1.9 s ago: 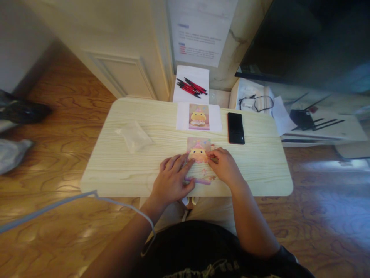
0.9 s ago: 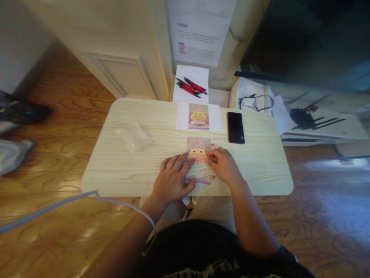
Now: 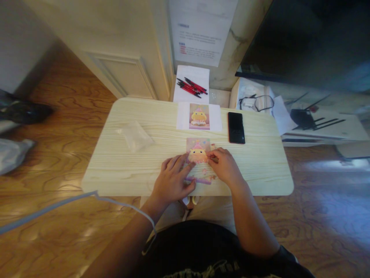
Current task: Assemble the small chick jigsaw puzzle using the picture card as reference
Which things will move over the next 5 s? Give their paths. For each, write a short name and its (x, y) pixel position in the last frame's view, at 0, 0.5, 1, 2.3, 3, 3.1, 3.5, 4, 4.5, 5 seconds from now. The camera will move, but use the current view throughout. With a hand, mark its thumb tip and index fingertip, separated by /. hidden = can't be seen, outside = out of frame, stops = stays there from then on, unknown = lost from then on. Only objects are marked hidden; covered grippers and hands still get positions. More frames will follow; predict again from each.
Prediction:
right hand: (209, 159)/(207, 157) (209, 160)/(207, 157) (209, 160)/(208, 158) (209, 161)/(207, 159) (209, 160)/(206, 159) (209, 160)/(206, 159) (204, 157)/(200, 157) (196, 157)/(192, 159) (196, 155)/(194, 159) (197, 156)/(194, 156)

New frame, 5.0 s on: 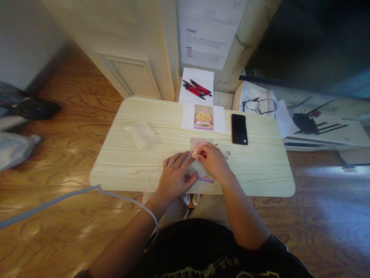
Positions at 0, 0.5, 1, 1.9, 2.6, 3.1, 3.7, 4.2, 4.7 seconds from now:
left hand: (195, 173)/(196, 159) (190, 161)/(186, 149) (188, 155)/(187, 148) (194, 155)/(189, 145) (195, 159)/(188, 141) (196, 158)/(188, 139) (195, 158)/(191, 139) (194, 158)/(195, 142) (193, 158)/(197, 147)

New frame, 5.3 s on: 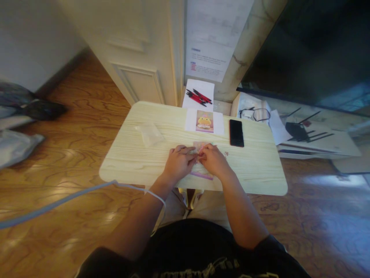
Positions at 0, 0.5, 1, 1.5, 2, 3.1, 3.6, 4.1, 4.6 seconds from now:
left hand: (196, 159)/(199, 157) (194, 158)/(197, 152) (195, 159)/(200, 152) (195, 158)/(200, 151) (193, 158)/(195, 151) (194, 158)/(197, 154) (194, 159)/(196, 154) (195, 165)/(198, 161) (196, 166)/(199, 161)
right hand: (201, 157)/(198, 156) (202, 156)/(198, 155) (202, 160)/(198, 158) (202, 160)/(200, 160) (215, 156)/(209, 153) (213, 160)/(211, 153) stops

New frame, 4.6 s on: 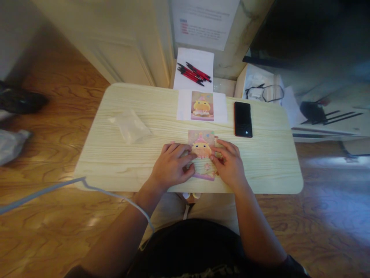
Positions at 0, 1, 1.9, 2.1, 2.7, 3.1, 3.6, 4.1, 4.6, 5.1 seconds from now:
left hand: (193, 165)/(197, 158) (192, 161)/(198, 153) (190, 159)/(194, 150) (191, 159)/(194, 150) (191, 159)/(194, 150) (191, 159)/(195, 150) (193, 160)/(195, 149) (191, 158)/(193, 147) (186, 151)/(187, 143) (187, 154)/(185, 145)
right hand: (212, 156)/(211, 149) (213, 156)/(208, 151) (213, 159)/(207, 156) (212, 159)/(207, 155) (209, 161)/(207, 156) (210, 160)/(207, 156) (213, 158)/(207, 155) (213, 158)/(207, 155) (221, 157)/(211, 154) (220, 159)/(210, 155)

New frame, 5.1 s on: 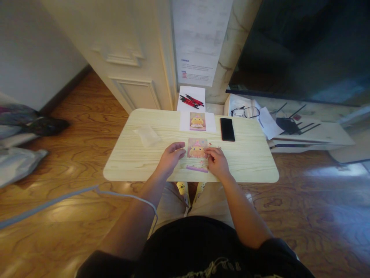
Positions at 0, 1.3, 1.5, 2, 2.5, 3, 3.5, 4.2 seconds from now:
left hand: (186, 150)/(185, 146) (187, 148)/(186, 146) (188, 149)/(186, 147) (184, 148)/(183, 147) (186, 148)/(185, 147) (186, 149)/(185, 147) (187, 149)/(185, 147) (189, 159)/(193, 155)

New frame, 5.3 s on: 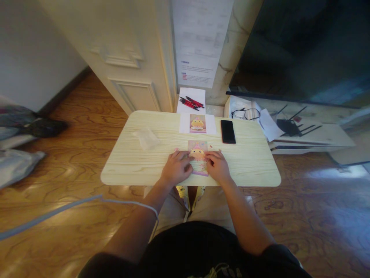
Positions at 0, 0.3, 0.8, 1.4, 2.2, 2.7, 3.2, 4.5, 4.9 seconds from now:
left hand: (190, 166)/(195, 159) (190, 167)/(194, 159) (187, 164)/(192, 160) (188, 164)/(192, 161) (187, 164)/(192, 161) (184, 159)/(185, 151) (185, 154)/(183, 150) (194, 160)/(189, 148) (193, 160)/(190, 149)
right hand: (209, 160)/(203, 159) (209, 160)/(203, 159) (208, 160)/(203, 159) (209, 160)/(203, 159) (209, 160)/(203, 159) (208, 160)/(203, 159) (201, 162)/(195, 159) (198, 159)/(195, 157) (196, 159)/(195, 160)

